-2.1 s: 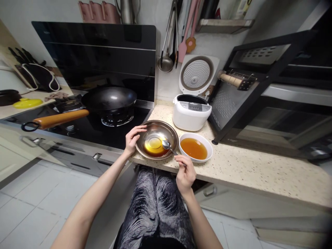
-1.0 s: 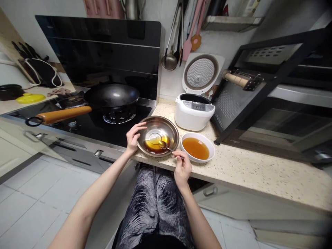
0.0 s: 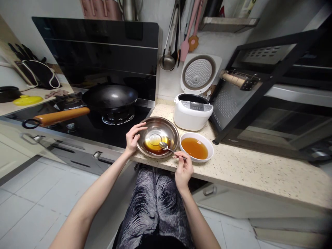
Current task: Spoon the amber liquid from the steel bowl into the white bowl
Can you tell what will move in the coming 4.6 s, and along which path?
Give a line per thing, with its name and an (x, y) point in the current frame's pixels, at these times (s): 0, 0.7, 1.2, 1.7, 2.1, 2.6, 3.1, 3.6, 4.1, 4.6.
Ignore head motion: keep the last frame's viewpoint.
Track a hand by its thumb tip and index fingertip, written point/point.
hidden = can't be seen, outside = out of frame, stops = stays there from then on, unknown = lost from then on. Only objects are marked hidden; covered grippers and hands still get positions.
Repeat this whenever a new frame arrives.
metal spoon: (170, 150) (171, 149) (177, 145) (194, 145) (198, 150) (197, 151) (195, 137) (177, 137) (173, 141) (171, 140)
right hand: (181, 156)/(176, 156) (185, 155)/(181, 155) (192, 152)/(187, 153) (210, 155)/(205, 154) (202, 164)/(197, 161) (195, 172)/(188, 170) (211, 141)/(205, 143) (192, 140)/(187, 140) (186, 151)/(180, 150) (184, 150)/(177, 149)

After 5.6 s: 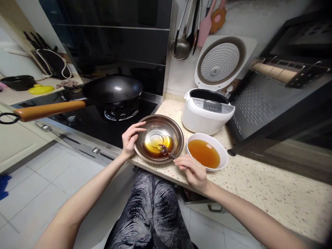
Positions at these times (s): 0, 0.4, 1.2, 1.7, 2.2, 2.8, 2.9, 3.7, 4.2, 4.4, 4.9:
metal spoon: (169, 154) (167, 153) (167, 154) (166, 153) (166, 152) (170, 149) (170, 149) (186, 140) (211, 148) (214, 152) (210, 160)
right hand: (182, 165)/(175, 166) (182, 164)/(175, 163) (180, 164)/(175, 164) (181, 163)/(174, 164) (183, 162)/(177, 163) (188, 162)/(181, 161) (189, 161)/(181, 159) (204, 153)/(198, 151) (232, 163)/(225, 164) (233, 169)/(225, 168) (211, 178)/(203, 174)

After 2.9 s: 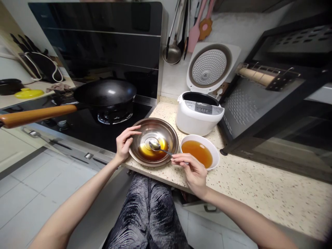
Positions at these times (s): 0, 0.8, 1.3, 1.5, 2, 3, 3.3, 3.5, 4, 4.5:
metal spoon: (163, 151) (179, 142) (202, 149) (206, 153) (202, 160) (168, 155) (172, 154) (171, 153) stops
right hand: (181, 162)/(174, 161) (196, 154)/(190, 152) (222, 162)/(216, 164) (224, 168)/(216, 168) (204, 178)/(196, 174) (177, 162)/(172, 162) (185, 159)/(179, 159) (186, 157)/(179, 157) (181, 156)/(176, 155) (184, 156)/(179, 154)

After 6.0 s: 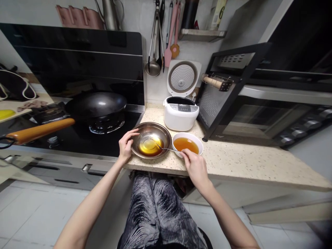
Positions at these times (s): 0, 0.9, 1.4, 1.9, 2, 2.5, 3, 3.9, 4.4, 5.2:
metal spoon: (166, 149) (159, 153) (161, 151) (159, 151) (160, 151) (165, 146) (169, 143) (187, 146) (185, 148) (163, 151)
right hand: (182, 151)/(180, 156) (169, 157)/(166, 157) (168, 158)/(165, 160) (170, 159)/(165, 161) (171, 158)/(166, 160) (177, 154)/(172, 156) (180, 149)/(175, 151) (193, 156)/(189, 156) (188, 165)/(180, 161) (170, 166)/(163, 164)

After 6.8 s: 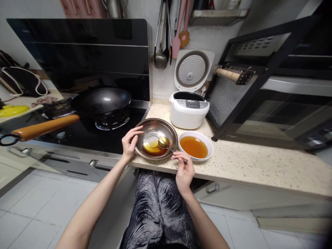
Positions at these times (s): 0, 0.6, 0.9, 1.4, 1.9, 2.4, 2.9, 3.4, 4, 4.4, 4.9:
metal spoon: (169, 149) (173, 145) (180, 143) (192, 146) (191, 148) (194, 148) (167, 152) (166, 153) (169, 150) (172, 149) (180, 145)
right hand: (181, 157)/(176, 158) (186, 154)/(181, 155) (194, 153)/(189, 153) (205, 156)/(200, 156) (196, 163)/(189, 160) (198, 163)/(192, 159) (177, 162)/(172, 163) (176, 158)/(171, 160) (182, 157)/(178, 159) (186, 157)/(181, 159) (195, 155)/(190, 155)

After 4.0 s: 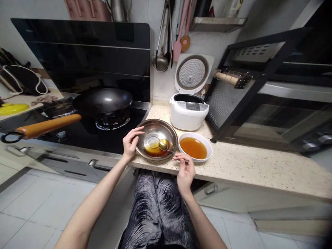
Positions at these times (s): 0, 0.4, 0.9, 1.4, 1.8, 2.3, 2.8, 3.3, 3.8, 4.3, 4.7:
metal spoon: (170, 151) (172, 150) (181, 145) (195, 148) (191, 148) (194, 148) (167, 153) (166, 154) (166, 153) (170, 149) (178, 146)
right hand: (182, 158)/(178, 159) (186, 158)/(181, 159) (195, 156)/(190, 156) (204, 160)/(198, 159) (193, 167)/(185, 162) (202, 164)/(198, 161) (177, 162)/(173, 164) (176, 160)/(171, 162) (177, 161)/(172, 162) (183, 159)/(178, 160) (191, 156)/(186, 157)

